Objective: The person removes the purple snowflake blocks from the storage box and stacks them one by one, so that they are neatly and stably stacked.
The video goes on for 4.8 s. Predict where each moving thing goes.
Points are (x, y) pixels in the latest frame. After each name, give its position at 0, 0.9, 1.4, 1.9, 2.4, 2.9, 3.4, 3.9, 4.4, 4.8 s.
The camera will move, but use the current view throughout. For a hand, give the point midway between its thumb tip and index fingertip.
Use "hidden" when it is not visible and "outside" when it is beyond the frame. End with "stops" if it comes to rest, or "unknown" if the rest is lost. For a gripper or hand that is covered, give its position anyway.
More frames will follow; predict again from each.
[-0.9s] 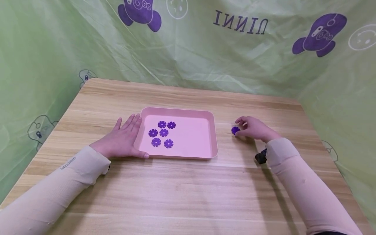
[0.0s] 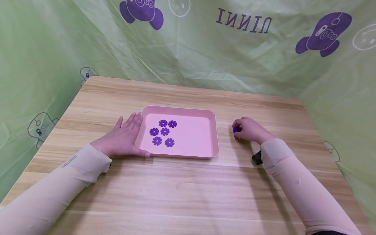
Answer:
purple snowflake block: (172, 123) (172, 123) (172, 123) (172, 123) (172, 123) (172, 123) (172, 124) (173, 124) (175, 125) (181, 119)
right hand: (234, 131) (234, 131) (231, 114) (213, 110) (189, 113) (175, 118) (172, 124) (173, 126) (178, 125) (183, 119)

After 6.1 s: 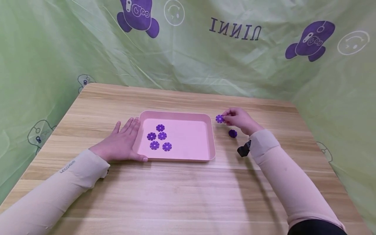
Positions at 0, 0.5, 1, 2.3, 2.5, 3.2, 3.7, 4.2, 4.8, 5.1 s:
purple snowflake block: (220, 119) (229, 123) (234, 128) (233, 132) stops
right hand: (223, 117) (233, 123) (239, 128) (238, 131) (238, 131) (238, 131) (238, 131) (235, 124) (210, 117) (198, 117)

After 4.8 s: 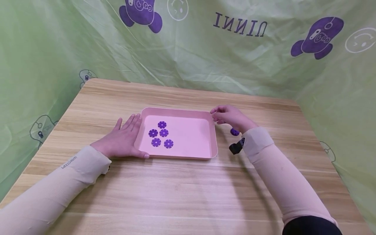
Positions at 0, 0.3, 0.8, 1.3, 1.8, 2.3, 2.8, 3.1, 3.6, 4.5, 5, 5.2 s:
purple snowflake block: (164, 133) (164, 133) (164, 133) (164, 133) (163, 133) (164, 133) (168, 126) (176, 123) (190, 120) (211, 119) (224, 121) (230, 123)
right hand: (212, 115) (200, 115) (178, 121) (166, 128) (163, 133) (166, 134) (170, 126) (178, 121) (193, 119) (215, 118) (228, 121) (234, 123)

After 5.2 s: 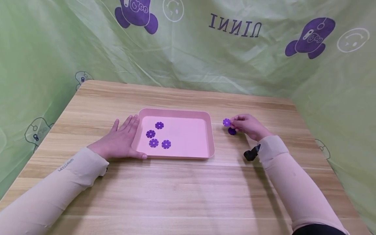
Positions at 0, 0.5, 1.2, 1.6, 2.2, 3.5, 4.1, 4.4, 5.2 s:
purple snowflake block: (227, 123) (236, 127) (233, 129) stops
right hand: (231, 123) (239, 127) (238, 128) (237, 128) (237, 127) (215, 113) (190, 111) (173, 114) (159, 127)

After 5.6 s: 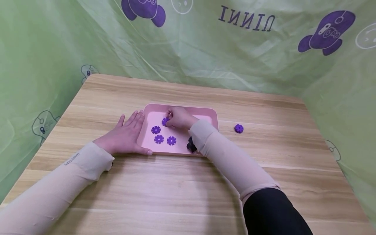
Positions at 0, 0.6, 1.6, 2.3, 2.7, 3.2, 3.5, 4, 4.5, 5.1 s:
purple snowflake block: (166, 121) (176, 115) (209, 110) (230, 113) (239, 118) (242, 124) (242, 126) stops
right hand: (166, 123) (178, 112) (212, 109) (234, 112) (242, 119) (246, 125) stops

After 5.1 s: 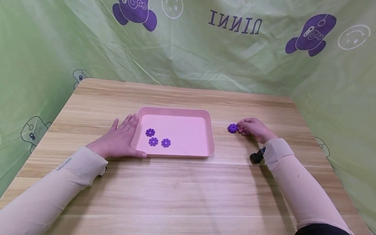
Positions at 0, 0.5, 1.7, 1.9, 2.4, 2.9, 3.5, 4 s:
right hand: (238, 124) (238, 125) (228, 128) (229, 128) (229, 129) (229, 129) (229, 129) (223, 115)

